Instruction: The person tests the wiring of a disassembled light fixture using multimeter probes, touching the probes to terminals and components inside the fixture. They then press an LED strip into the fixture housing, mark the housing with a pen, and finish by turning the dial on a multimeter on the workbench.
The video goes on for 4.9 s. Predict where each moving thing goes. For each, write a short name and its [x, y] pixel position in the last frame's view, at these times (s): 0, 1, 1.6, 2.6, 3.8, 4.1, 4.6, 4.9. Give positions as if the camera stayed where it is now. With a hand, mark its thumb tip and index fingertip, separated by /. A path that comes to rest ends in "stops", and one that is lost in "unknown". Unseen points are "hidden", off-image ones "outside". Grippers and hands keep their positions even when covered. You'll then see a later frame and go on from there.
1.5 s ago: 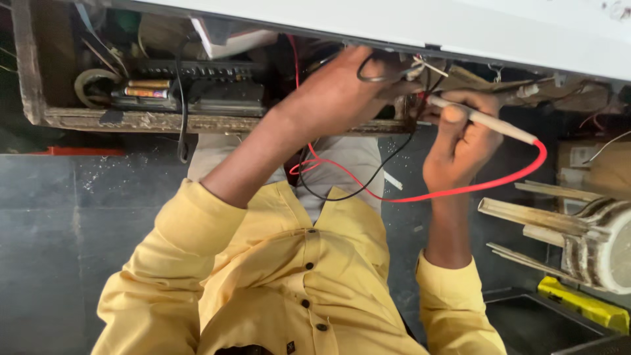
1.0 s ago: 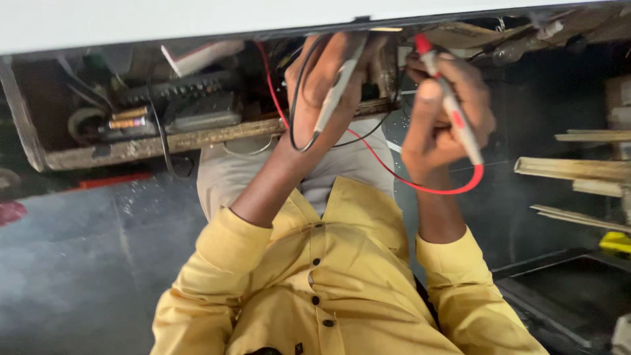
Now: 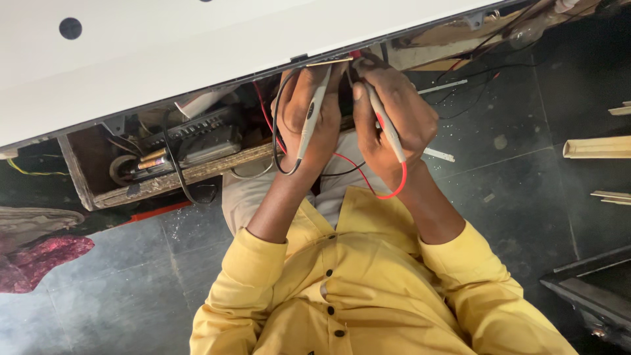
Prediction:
black-lead test probe: [314, 113] [324, 115] [330, 114] [337, 108] [339, 108] [340, 108] [338, 110] [333, 111]
left hand: [332, 72]/[331, 54] [336, 89]/[339, 61] [338, 89]/[341, 62] [342, 90]/[340, 58] [345, 84]/[348, 54] [343, 85]/[351, 54] [348, 83]/[349, 57] [341, 82]/[346, 56]

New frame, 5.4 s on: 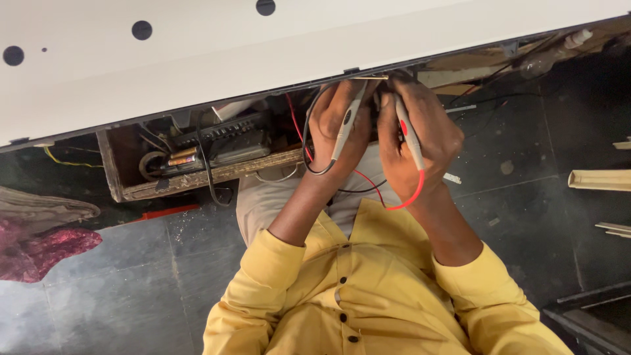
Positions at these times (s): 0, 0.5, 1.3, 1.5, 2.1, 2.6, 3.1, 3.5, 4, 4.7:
red-lead test probe: [406, 129] [404, 122] [412, 117] [413, 117] [411, 117] [412, 117] [412, 118] [412, 120] [413, 126] [408, 127]
black-lead test probe: [346, 126] [356, 120] [365, 114] [365, 113] [364, 113] [364, 113] [363, 114] [363, 114] [360, 116] [345, 121]
left hand: [357, 99]/[366, 70] [361, 97]/[366, 81] [370, 101]/[371, 69] [372, 98]/[371, 66] [374, 97]/[375, 69] [373, 98]/[375, 67] [375, 94]/[376, 65] [375, 95]/[376, 65] [370, 97]/[377, 70] [361, 98]/[371, 78]

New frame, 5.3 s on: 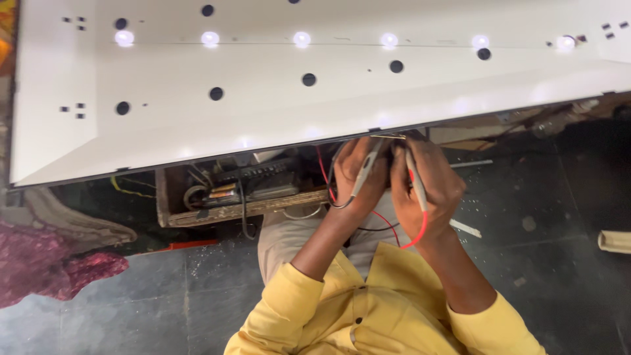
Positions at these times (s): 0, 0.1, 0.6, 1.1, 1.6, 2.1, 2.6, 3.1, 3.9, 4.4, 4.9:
red-lead test probe: [414, 177] [414, 175] [415, 175] [411, 174] [409, 174] [408, 172] [413, 171] [414, 171] [423, 181] [440, 173] [449, 169]
black-lead test probe: [366, 169] [367, 168] [367, 168] [367, 167] [364, 167] [364, 166] [372, 164] [372, 164] [366, 169] [335, 168] [309, 173]
small white wire connector: hidden hidden hidden hidden hidden hidden hidden hidden hidden [394, 159] [407, 162]
left hand: [377, 152]/[384, 138] [379, 149]/[385, 134] [381, 150]/[386, 137] [379, 151]/[385, 137] [380, 150]/[384, 137] [378, 151]/[383, 138] [381, 153]/[386, 138] [383, 152]/[387, 136] [385, 146]/[386, 138] [371, 163]/[360, 171] [351, 167]/[362, 164]
right hand: [401, 147]/[405, 138] [402, 145]/[406, 137] [399, 144]/[406, 135] [399, 145]/[406, 138] [396, 145]/[404, 136] [398, 144]/[404, 137] [400, 142]/[408, 133] [403, 144]/[410, 133] [408, 149]/[415, 140] [408, 161]/[420, 146] [409, 167]/[428, 158]

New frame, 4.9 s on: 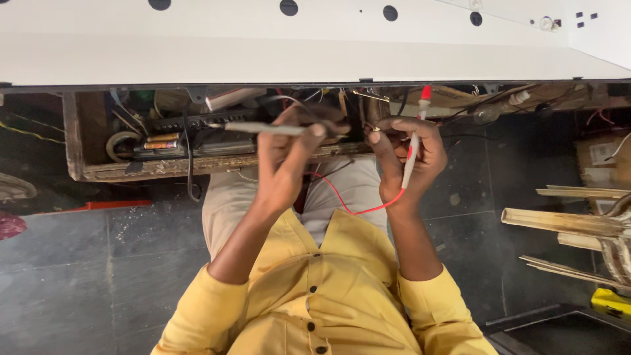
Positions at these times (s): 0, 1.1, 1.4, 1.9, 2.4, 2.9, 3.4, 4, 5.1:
red-lead test probe: [415, 141] [414, 160] [409, 151] [408, 145] [406, 147] [405, 144] [404, 144] [408, 137] [394, 136]
black-lead test probe: [271, 129] [295, 240] stops
small white wire connector: [376, 129] [378, 129] [369, 131] [370, 127] [367, 129] [366, 129] [367, 127] [371, 116] [362, 114]
left hand: [320, 127]/[331, 125] [359, 136]/[373, 120] [349, 137]/[364, 123] [244, 105]/[220, 100] [239, 97]/[226, 74] [238, 103]/[220, 77] [336, 141]/[344, 124] [358, 120]/[355, 113] [348, 120]/[349, 110]
right hand: [377, 135]/[397, 127] [377, 140]/[393, 144] [378, 134]/[393, 136] [377, 130]/[393, 133] [374, 133]/[389, 136] [374, 133]/[389, 137] [374, 131]/[388, 134] [379, 123]/[397, 126] [362, 123]/[386, 123]

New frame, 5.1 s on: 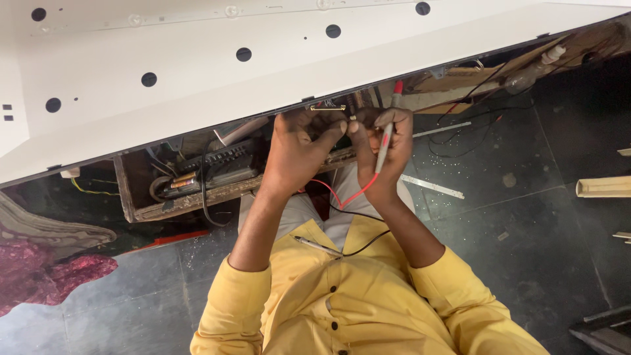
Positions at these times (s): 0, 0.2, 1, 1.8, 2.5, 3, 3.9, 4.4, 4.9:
red-lead test probe: [387, 130] [389, 133] [383, 131] [385, 127] [383, 129] [386, 130] [390, 127] [392, 129] [396, 143]
right hand: [355, 126]/[377, 121] [358, 128]/[376, 123] [355, 124]/[371, 117] [354, 123]/[375, 111] [353, 124]/[374, 115] [354, 126]/[375, 111] [355, 123]/[382, 115] [365, 120]/[378, 111] [374, 137]/[386, 109]

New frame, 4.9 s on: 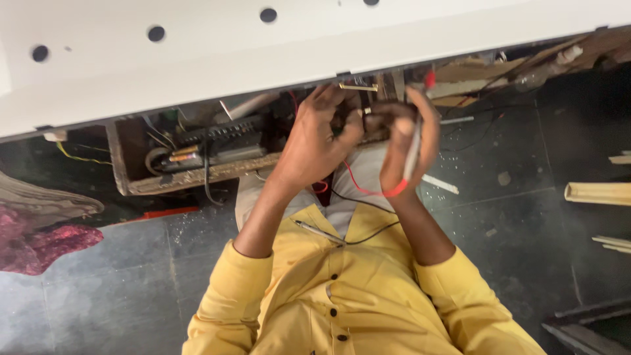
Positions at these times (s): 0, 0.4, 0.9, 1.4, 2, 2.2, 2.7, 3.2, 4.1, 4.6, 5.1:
red-lead test probe: [417, 133] [409, 160] [409, 162] [406, 162] [385, 166] [388, 166] [389, 168] [407, 171] [407, 141] [414, 137] [417, 137]
left hand: [356, 118]/[352, 108] [354, 112]/[349, 113] [356, 110]/[354, 108] [357, 111]/[354, 108] [354, 110]/[350, 106] [352, 110]/[348, 108] [349, 108]/[344, 108] [351, 108]/[348, 106] [361, 112]/[360, 116] [359, 112]/[362, 113] [362, 110]/[365, 105]
right hand: [396, 124]/[410, 95] [387, 138]/[397, 117] [376, 134]/[386, 120] [375, 134]/[385, 121] [367, 133]/[374, 118] [367, 134]/[374, 117] [365, 135]/[372, 125] [379, 136]/[383, 120] [371, 120]/[396, 109] [374, 118]/[400, 108] [377, 118]/[403, 107]

